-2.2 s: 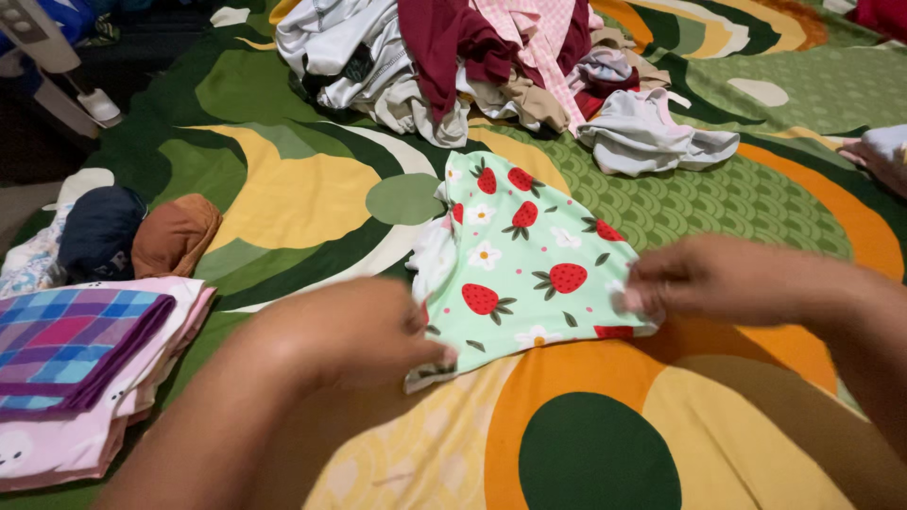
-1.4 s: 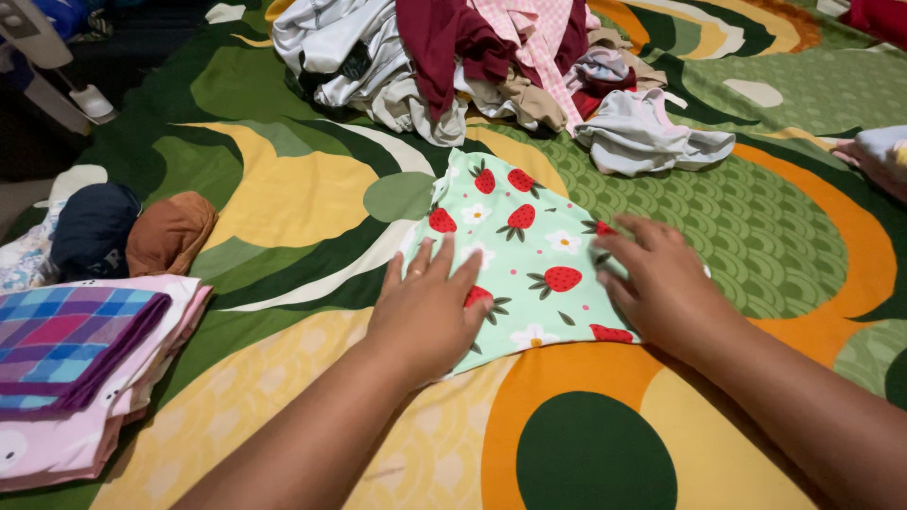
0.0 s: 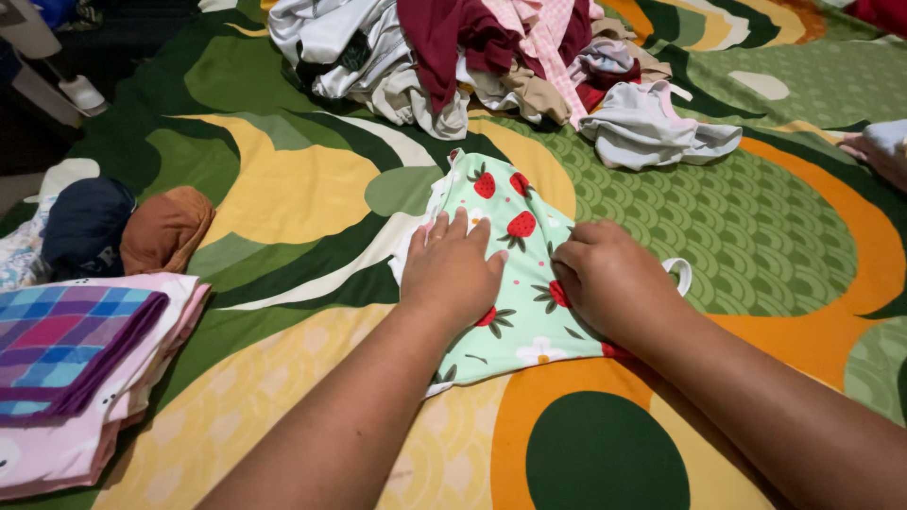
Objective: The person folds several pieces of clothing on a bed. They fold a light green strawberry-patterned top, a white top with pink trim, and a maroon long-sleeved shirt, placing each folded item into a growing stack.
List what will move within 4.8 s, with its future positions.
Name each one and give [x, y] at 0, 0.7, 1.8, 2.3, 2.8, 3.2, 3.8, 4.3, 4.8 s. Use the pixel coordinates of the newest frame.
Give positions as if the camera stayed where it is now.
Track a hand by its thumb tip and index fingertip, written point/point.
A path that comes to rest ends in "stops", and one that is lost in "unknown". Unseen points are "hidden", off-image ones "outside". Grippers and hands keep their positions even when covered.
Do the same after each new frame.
light green strawberry-patterned top: [522, 276] [526, 268] [524, 279] [519, 282] [522, 276] [527, 280] [523, 279] [530, 252] [518, 266]
left hand: [499, 256]/[482, 219] [499, 258]/[479, 220] [478, 207]/[464, 197] [460, 171]/[445, 156] [445, 151]/[441, 155] [461, 145]/[452, 161] [447, 157]/[436, 135] [524, 287]/[520, 239] [461, 392]/[475, 347]
right hand: [558, 273]/[564, 274] [613, 209]/[615, 211] [609, 201]/[606, 197] [583, 215]/[589, 208] [636, 174]/[641, 172] [611, 192]/[613, 191] [612, 191]/[617, 182] [552, 303]/[540, 275] [654, 340]/[651, 316]

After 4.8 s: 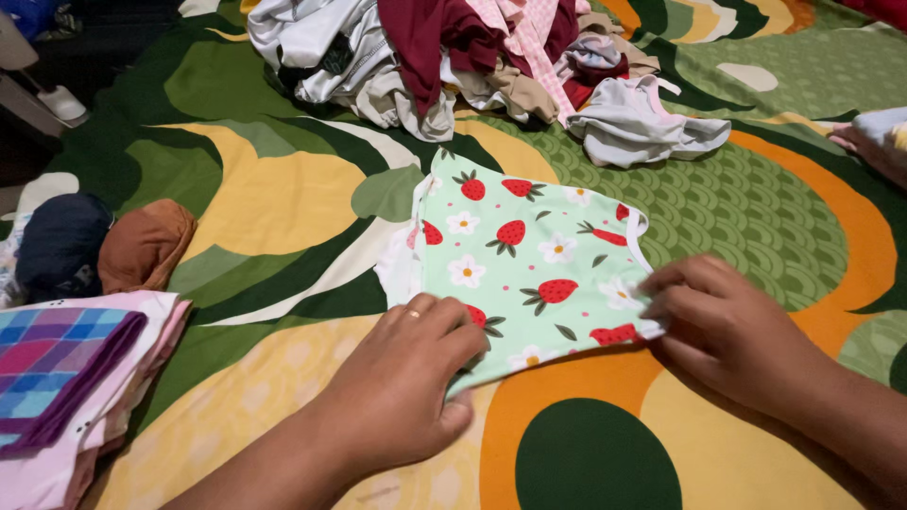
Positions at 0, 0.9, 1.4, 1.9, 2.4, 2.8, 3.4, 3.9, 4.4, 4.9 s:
light green strawberry-patterned top: [513, 272] [519, 245] [523, 279] [531, 279] [529, 277] [531, 278] [532, 277] [532, 274] [528, 282] [529, 282]
left hand: [457, 403]/[470, 357] [424, 244]/[412, 225] [411, 301]/[394, 270] [501, 265]/[507, 242] [525, 280]/[507, 230] [525, 280]/[508, 230] [527, 280]/[509, 230] [525, 279]/[508, 229] [525, 276]/[504, 229] [457, 304]/[449, 285]
right hand: [654, 345]/[649, 320] [616, 259]/[629, 276] [618, 307]/[644, 318] [650, 258]/[645, 233] [690, 195]/[693, 185] [700, 248]/[695, 235] [716, 236]/[708, 224] [670, 258]/[671, 267] [667, 337]/[707, 352] [611, 302]/[624, 307]

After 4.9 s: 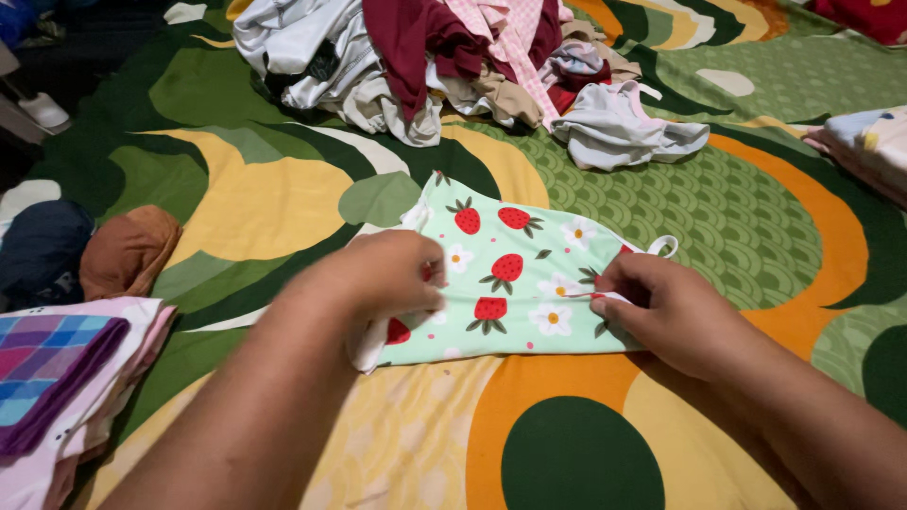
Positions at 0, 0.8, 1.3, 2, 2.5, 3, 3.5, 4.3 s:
left hand: [439, 306]/[432, 288] [500, 268]/[490, 225] [475, 232]/[489, 202] [438, 197]/[442, 183] [394, 249]/[399, 239] [409, 251]/[416, 249] [414, 264]/[405, 249] [390, 230]/[378, 211]
right hand: [590, 302]/[603, 306] [558, 255]/[552, 231] [582, 220]/[591, 207] [591, 224]/[593, 209] [606, 277]/[604, 257] [600, 267]/[579, 255] [598, 269]/[595, 256] [608, 256]/[617, 250]

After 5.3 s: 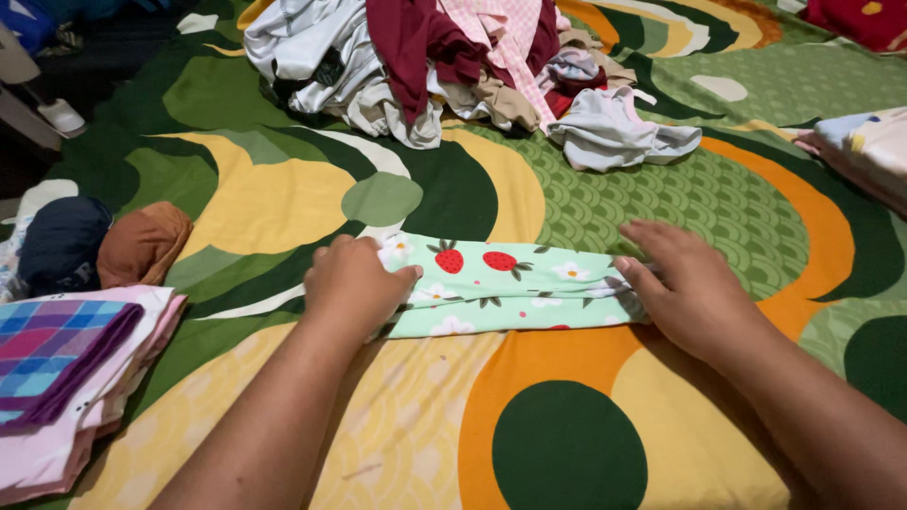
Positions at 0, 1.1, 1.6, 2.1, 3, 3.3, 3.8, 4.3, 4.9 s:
light green strawberry-patterned top: [499, 288] [621, 289] [628, 279] [620, 296] [620, 299] [629, 299] [623, 294] [644, 279] [613, 292]
left hand: [414, 278]/[378, 261] [579, 325]/[545, 258] [567, 334]/[566, 328] [559, 341]/[557, 341] [590, 303]/[569, 257] [602, 321]/[557, 253] [600, 318]/[553, 253] [590, 322]/[555, 252] [556, 266]/[517, 227]
right hand: [623, 266]/[626, 229] [683, 257]/[680, 244] [588, 293]/[572, 262] [593, 242]/[590, 229] [624, 253]/[642, 248] [640, 245]/[651, 242] [639, 236]/[659, 236] [575, 278]/[572, 244] [629, 262]/[635, 249]

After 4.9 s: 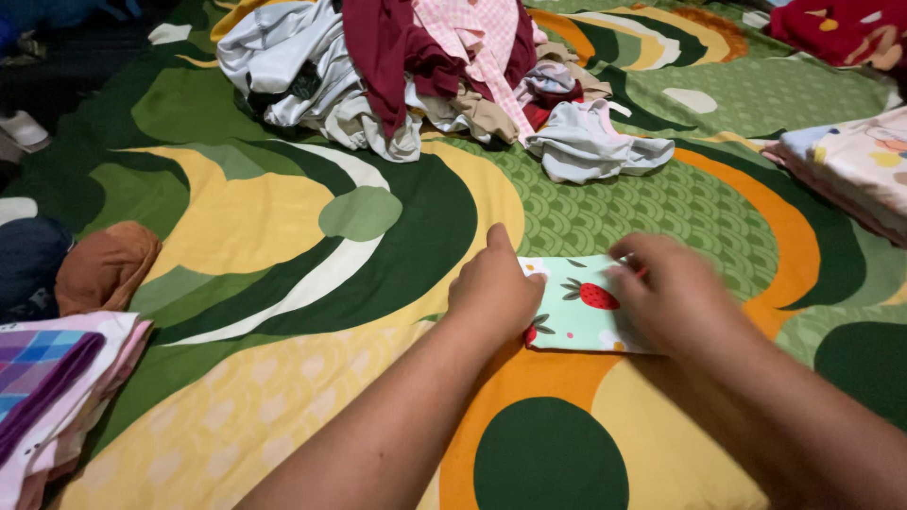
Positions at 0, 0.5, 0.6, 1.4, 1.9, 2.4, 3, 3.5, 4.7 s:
light green strawberry-patterned top: [595, 305] [568, 231] [565, 207] [417, 244] [62, 294] outside outside outside outside
left hand: [539, 279]/[500, 240] [518, 198]/[496, 199] [487, 189]/[497, 199] [358, 244]/[373, 221] outside outside outside outside [462, 280]/[444, 244]
right hand: [611, 275]/[616, 262] [581, 206]/[562, 194] [595, 180]/[573, 168] [475, 241]/[455, 229] [180, 278]/[151, 250] outside outside outside [560, 220]/[576, 185]

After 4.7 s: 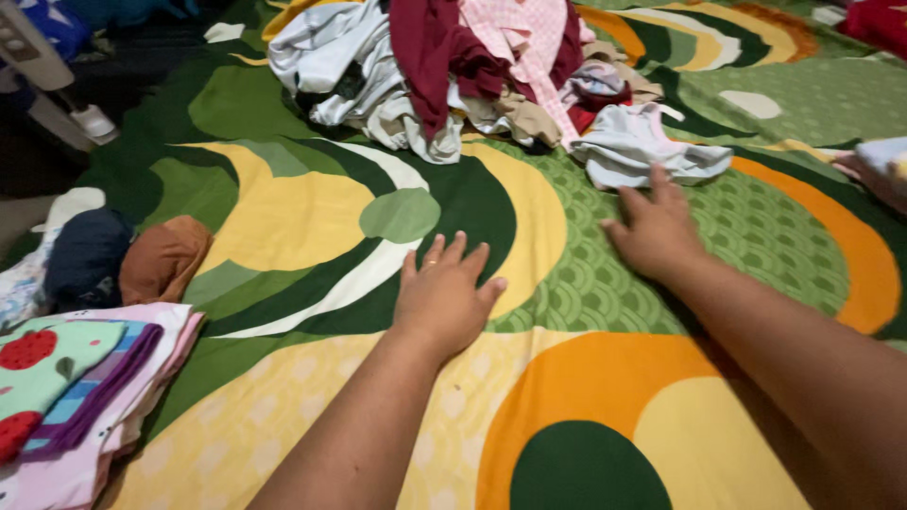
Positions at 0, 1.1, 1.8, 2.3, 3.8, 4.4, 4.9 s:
white top with pink trim: [645, 149] [447, 214] [505, 218] [527, 248] [516, 277] [549, 275] [530, 271]
left hand: [502, 283]/[485, 245] [407, 190]/[440, 198] [515, 233]/[509, 215] [422, 184]/[466, 188] [478, 218]/[493, 217] [503, 247]/[517, 224] [461, 190]/[508, 195]
right hand: [606, 224]/[624, 187] [509, 265]/[514, 239] [550, 214]/[545, 181] [623, 175]/[594, 177] [559, 275]/[540, 244] [573, 254]/[547, 235] [586, 198]/[585, 173]

